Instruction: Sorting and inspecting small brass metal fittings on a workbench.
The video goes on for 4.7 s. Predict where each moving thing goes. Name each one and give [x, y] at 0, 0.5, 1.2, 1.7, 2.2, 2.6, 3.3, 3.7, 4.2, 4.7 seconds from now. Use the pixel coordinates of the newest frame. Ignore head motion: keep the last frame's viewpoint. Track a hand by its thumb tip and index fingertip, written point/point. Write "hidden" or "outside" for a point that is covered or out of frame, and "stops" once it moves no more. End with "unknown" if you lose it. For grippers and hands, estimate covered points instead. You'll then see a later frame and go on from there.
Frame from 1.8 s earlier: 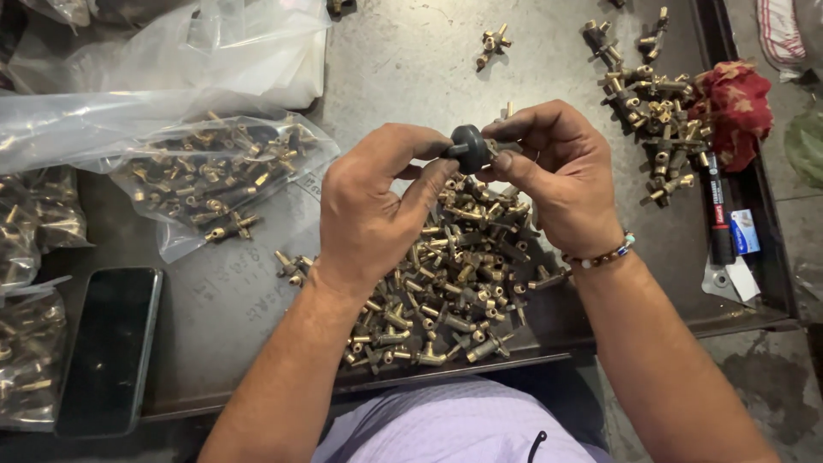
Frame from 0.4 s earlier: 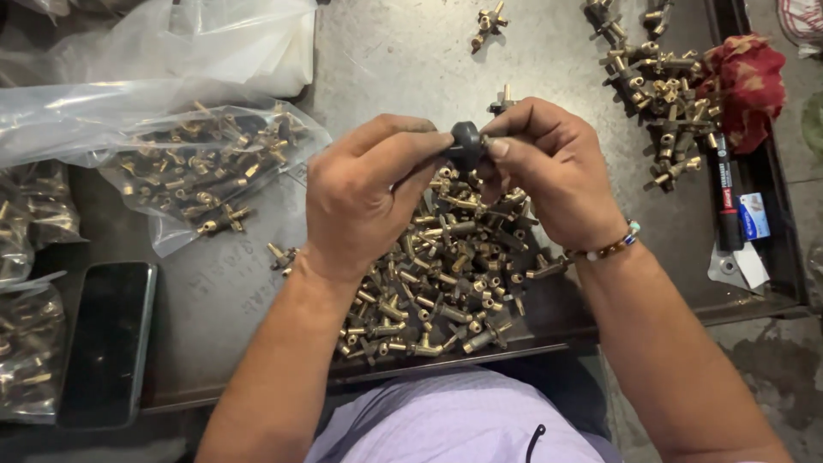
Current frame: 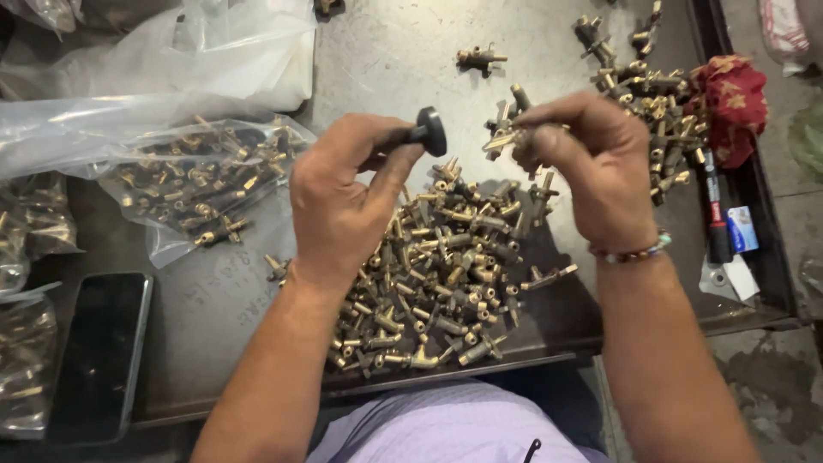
black round knob: [430, 131] [452, 154] [462, 153] [448, 139] [442, 146] [445, 151] [448, 166] [445, 162] [440, 165] [463, 162]
brass valve fitting: hidden [515, 126] [500, 131] [495, 122] [486, 136] [480, 150] [479, 163] [474, 161] [464, 160] [491, 152]
left hand: [416, 143]/[410, 134] [437, 168]/[432, 150] [446, 167]/[439, 145] [436, 150]/[428, 137] [432, 162]/[426, 141] [431, 166]/[426, 138] [431, 177]/[431, 153] [435, 173]/[432, 154] [422, 167]/[427, 152] [449, 174]/[445, 157]
right hand: [547, 116]/[542, 118] [523, 149]/[499, 115] [509, 119]/[513, 94] [517, 117]/[508, 103] [496, 138]/[499, 123] [480, 159]/[486, 136] [478, 164]/[479, 152] [471, 167]/[473, 154] [465, 175]/[468, 162] [497, 147]/[494, 150]

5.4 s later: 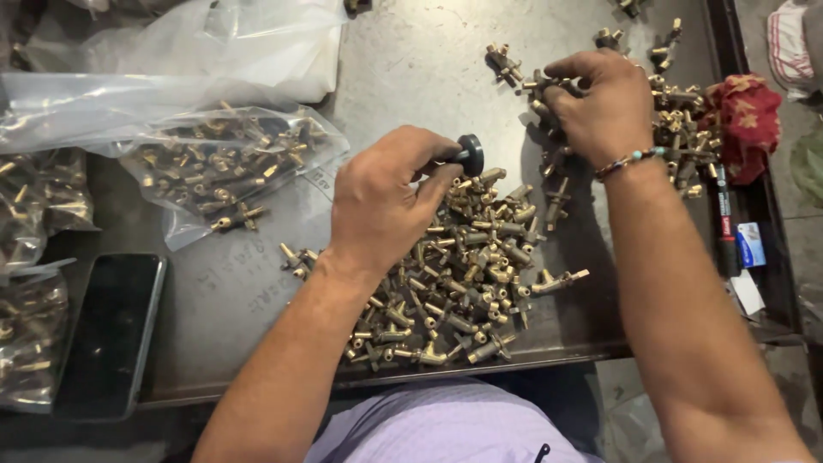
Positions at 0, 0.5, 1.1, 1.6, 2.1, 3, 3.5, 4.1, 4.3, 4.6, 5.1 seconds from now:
black round knob: [469, 156] [473, 141] [484, 156] [479, 174] [495, 167] [479, 157] [482, 149] [485, 151] [481, 158] [467, 152] [484, 155]
brass valve fitting: [550, 85] [527, 145] [512, 159] [505, 172] [520, 166] hidden hidden hidden hidden hidden hidden
brass valve fitting: [545, 117] [545, 117] [545, 117] [545, 117] [545, 117] [565, 113] [513, 145] [507, 156] [498, 162] [493, 156] [507, 158]
left hand: [458, 169]/[451, 150] [461, 155]/[458, 140] [468, 170]/[470, 150] [463, 178]/[461, 172] [474, 179]/[477, 165] [465, 169]/[458, 157] [469, 163]/[464, 152] [467, 164]/[469, 147] [463, 170]/[458, 153] [449, 164]/[446, 144] [470, 169]/[469, 156]
right hand: [559, 86]/[558, 58] [539, 152]/[537, 127] [531, 143]/[512, 159] [508, 163]/[500, 160] [529, 155]/[528, 186] [563, 107]/[582, 98] [543, 123]/[531, 129] [534, 129]/[524, 147] [519, 145]/[513, 145] [498, 156]/[493, 146] [527, 139]/[519, 162]

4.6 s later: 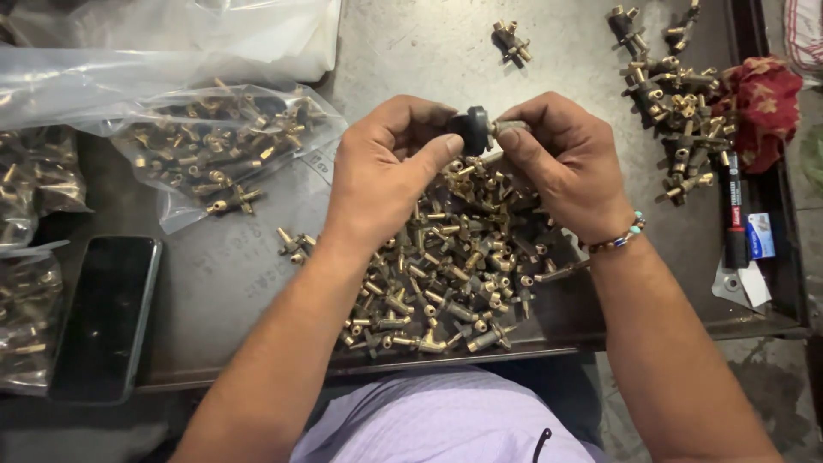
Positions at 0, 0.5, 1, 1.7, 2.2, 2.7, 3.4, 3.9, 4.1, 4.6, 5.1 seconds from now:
black round knob: [475, 131] [494, 133] [475, 117] [487, 143] [487, 122] [490, 128] [488, 143] [493, 143] [501, 147] [461, 119] [482, 140]
brass valve fitting: [507, 129] [526, 131] hidden hidden hidden hidden hidden hidden hidden hidden hidden
brass valve fitting: [511, 42] [511, 42] [506, 38] [540, 58] [522, 124] [518, 131] [514, 142] [518, 144] [527, 148] hidden hidden
brass valve fitting: hidden hidden hidden hidden hidden hidden hidden hidden hidden [564, 143] [553, 128]
left hand: [456, 143]/[452, 122] [478, 148]/[478, 133] [460, 129]/[451, 121] [474, 152]/[465, 131] [471, 132]/[464, 114] [472, 137]/[464, 119] [472, 154]/[471, 133] [477, 154]/[479, 133] [485, 159]/[485, 145] [451, 133]/[443, 122] [468, 150]/[467, 138]
right hand: [507, 135]/[502, 125] [538, 118]/[528, 143] [504, 36]/[523, 15] [514, 75]/[541, 59] [549, 114]/[541, 111] [533, 133]/[531, 123] [511, 155]/[518, 134] [521, 144]/[522, 129] [529, 140]/[525, 138] [594, 115]/[594, 92] [555, 134]/[573, 109]

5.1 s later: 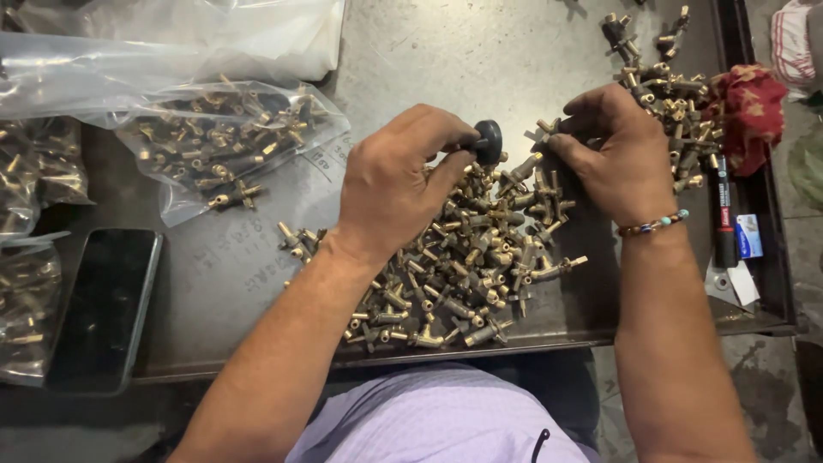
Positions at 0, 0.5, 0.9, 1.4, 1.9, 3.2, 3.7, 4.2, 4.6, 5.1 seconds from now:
black round knob: [486, 141] [498, 136] [497, 134] [494, 132] [480, 146] [470, 134] [483, 135] [494, 127] [501, 135] [488, 137]
brass valve fitting: [553, 132] [557, 113] [528, 134] [523, 134] [506, 146] hidden hidden hidden hidden hidden
brass valve fitting: hidden outside outside outside outside outside [560, 81] [540, 117] [528, 141] [515, 138]
left hand: [472, 151]/[471, 139] [478, 149]/[476, 128] [481, 150]/[480, 130] [476, 144]/[474, 120] [461, 150]/[462, 132] [454, 146]/[453, 129] [466, 148]/[462, 132] [473, 142]/[473, 120] [481, 146]/[479, 127] [469, 153]/[467, 124]
right hand: [555, 138]/[572, 115] [568, 125]/[568, 102] [546, 124]/[526, 131] [539, 126]/[520, 130] [504, 157]/[502, 138] outside [567, 68]/[563, 61] [567, 116]/[540, 114] [534, 136]/[520, 137] [515, 143]/[510, 136]

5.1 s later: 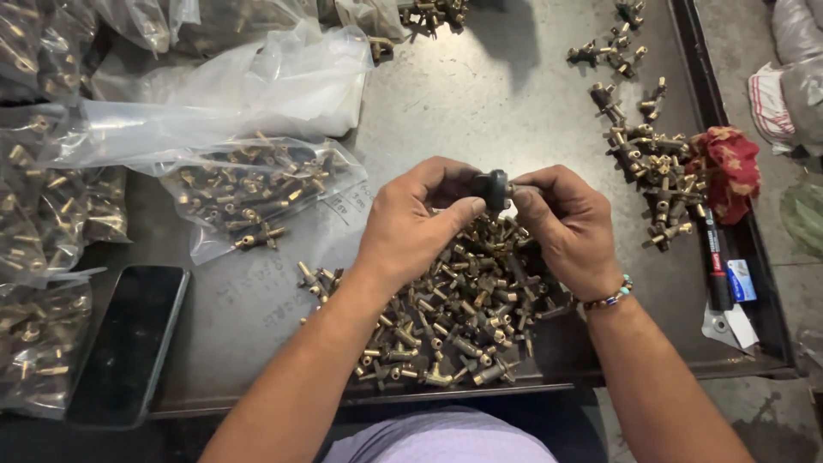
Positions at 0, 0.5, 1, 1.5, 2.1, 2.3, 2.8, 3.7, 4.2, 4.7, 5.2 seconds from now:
black round knob: [495, 190] [513, 202] [530, 219] [510, 216] [508, 218] [510, 214] [511, 227] [514, 224] [506, 196] [505, 183] [504, 190]
black and red marker pen: [715, 258] [715, 258] [715, 258] [719, 261] [593, 108] hidden hidden hidden hidden hidden hidden
brass valve fitting: [519, 192] [550, 208] hidden hidden hidden hidden hidden hidden hidden hidden hidden
brass valve fitting: hidden hidden hidden hidden hidden hidden hidden [583, 128] [580, 147] [537, 189] [534, 196]
left hand: [478, 204]/[476, 179] [500, 219]/[501, 198] [512, 228]/[517, 213] [502, 225]/[494, 213] [504, 243]/[500, 223] [505, 246]/[511, 225] [504, 245]/[508, 236] [507, 241]/[509, 227] [496, 205]/[495, 190] [488, 192]/[486, 176] [492, 206]/[495, 184]
right hand: [518, 195]/[513, 189] [554, 206]/[547, 219] [668, 305]/[692, 284] [699, 270]/[733, 256] [617, 116]/[610, 119] outside [641, 40]/[660, 14] [595, 109]/[591, 94] [590, 160]/[590, 137] [539, 191]/[525, 191] [527, 201]/[517, 193]

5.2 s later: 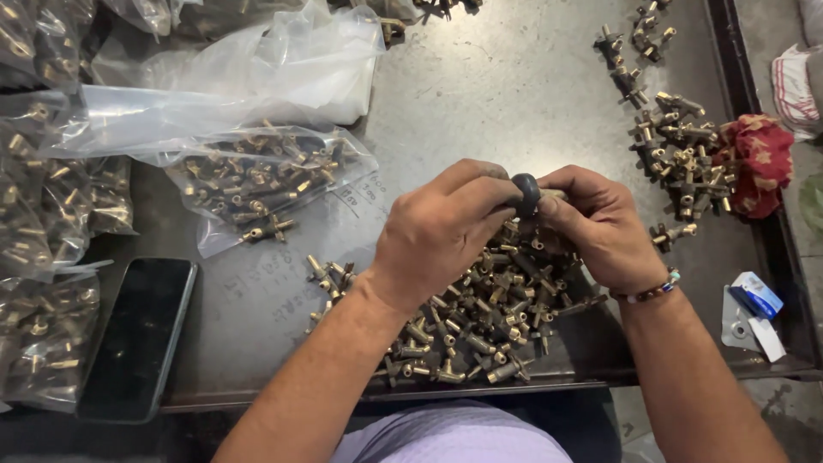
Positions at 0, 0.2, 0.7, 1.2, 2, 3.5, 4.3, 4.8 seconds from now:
black round knob: [525, 195] [517, 197] [514, 193] [557, 220] [532, 240] [555, 225] [512, 221] [525, 241]
brass valve fitting: [550, 197] [543, 197] [539, 193] [577, 224] hidden hidden hidden hidden
brass valve fitting: [673, 235] [673, 235] [673, 235] [673, 235] [690, 228] [586, 232] hidden hidden
left hand: [511, 211]/[516, 189] [502, 200]/[495, 179] [497, 203]/[498, 173] [541, 226]/[542, 208] [523, 242]/[525, 227] [539, 230]/[543, 205] [500, 232]/[502, 215] [511, 252]/[509, 236]
right hand: [544, 202]/[532, 193] [537, 210]/[531, 191] [538, 200]/[535, 186] [594, 228]/[585, 222] [689, 239]/[700, 225] [579, 244]/[571, 235] [622, 175]/[653, 143] [620, 182]/[642, 163]

